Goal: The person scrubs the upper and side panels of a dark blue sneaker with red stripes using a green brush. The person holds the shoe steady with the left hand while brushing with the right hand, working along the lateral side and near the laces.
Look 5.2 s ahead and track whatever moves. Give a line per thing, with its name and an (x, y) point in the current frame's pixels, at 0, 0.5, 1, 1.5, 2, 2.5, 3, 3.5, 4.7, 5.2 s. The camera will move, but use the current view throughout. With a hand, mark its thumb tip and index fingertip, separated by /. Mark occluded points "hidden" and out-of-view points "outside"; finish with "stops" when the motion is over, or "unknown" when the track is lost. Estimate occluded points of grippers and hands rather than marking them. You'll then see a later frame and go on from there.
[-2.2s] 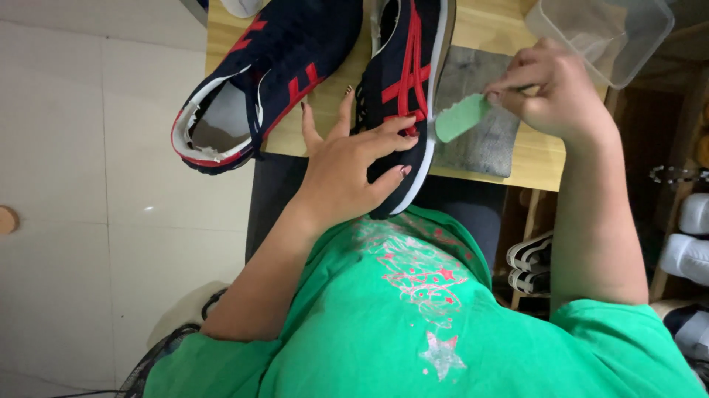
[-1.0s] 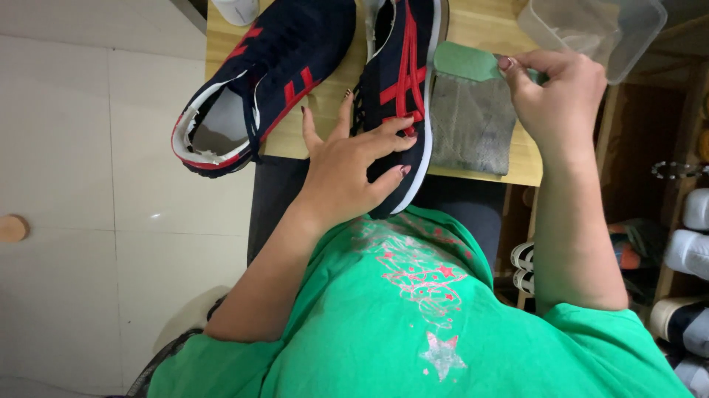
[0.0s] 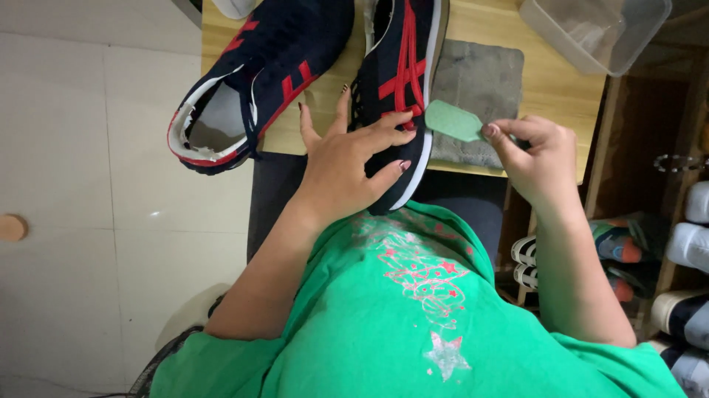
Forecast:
green shoe brush: (470, 127) (460, 184) (431, 222) (427, 227) (461, 160) (460, 96) outside (455, 34) (446, 122) (452, 186)
right hand: (486, 129)/(487, 129) (478, 186)/(477, 183) (451, 223)/(449, 220) (448, 221)/(449, 217) (478, 153)/(478, 154) (479, 83)/(476, 91) (504, 22)/outside (453, 75)/(463, 43) (442, 145)/(463, 166) (452, 207)/(463, 225)

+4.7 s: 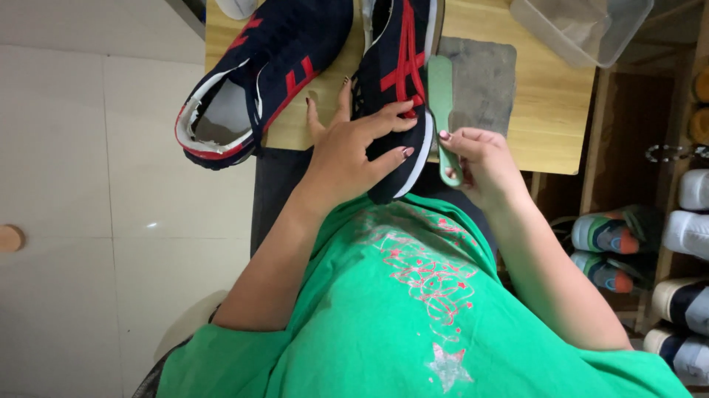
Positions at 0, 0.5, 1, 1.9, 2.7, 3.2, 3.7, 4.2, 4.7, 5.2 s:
green shoe brush: (443, 113) (451, 174) (437, 224) (467, 37) outside (445, 14) (447, 55) (444, 126) (448, 177) (428, 229)
left hand: (407, 150)/(415, 124) (412, 151)/(420, 125) (404, 149)/(423, 115) (399, 156)/(416, 119) (403, 154)/(416, 118) (408, 155)/(414, 118) (413, 152)/(422, 116) (412, 153)/(420, 116) (420, 153)/(428, 118) (413, 154)/(420, 118)
right hand: (440, 135)/(461, 154) (452, 194)/(463, 212) (442, 247)/(451, 261) (468, 74)/(461, 87) (453, 3)/(470, 40) (451, 31)/(472, 61) (449, 81)/(457, 103) (451, 146)/(452, 166) (452, 196)/(450, 220) (435, 247)/(440, 277)

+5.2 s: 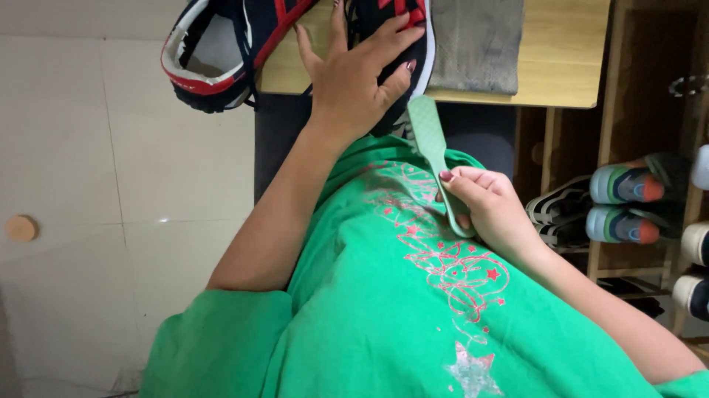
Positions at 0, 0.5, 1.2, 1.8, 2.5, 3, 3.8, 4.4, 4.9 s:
green shoe brush: (433, 153) (501, 70) outside outside outside (446, 31) (432, 137) (508, 33) outside
left hand: (413, 66)/(419, 28) (401, 59)/(413, 21) (401, 56)/(413, 17) (404, 60)/(413, 18) (405, 59)/(416, 21) (410, 59)/(419, 20) (407, 55)/(415, 15) stops
right hand: (442, 172)/(448, 203) (522, 105)/(534, 141) outside outside outside/(460, 12) (456, 57)/(456, 69) (441, 155)/(456, 192) (523, 61)/(531, 97) outside

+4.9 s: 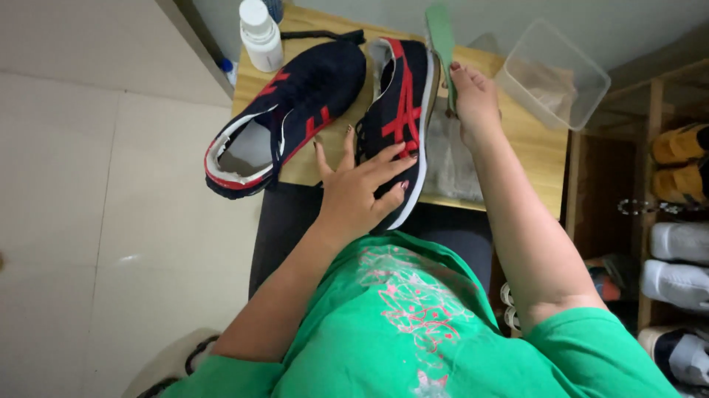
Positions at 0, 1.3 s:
green shoe brush: (444, 52) (439, 154)
right hand: (456, 65)/(451, 83) (445, 170)/(451, 190)

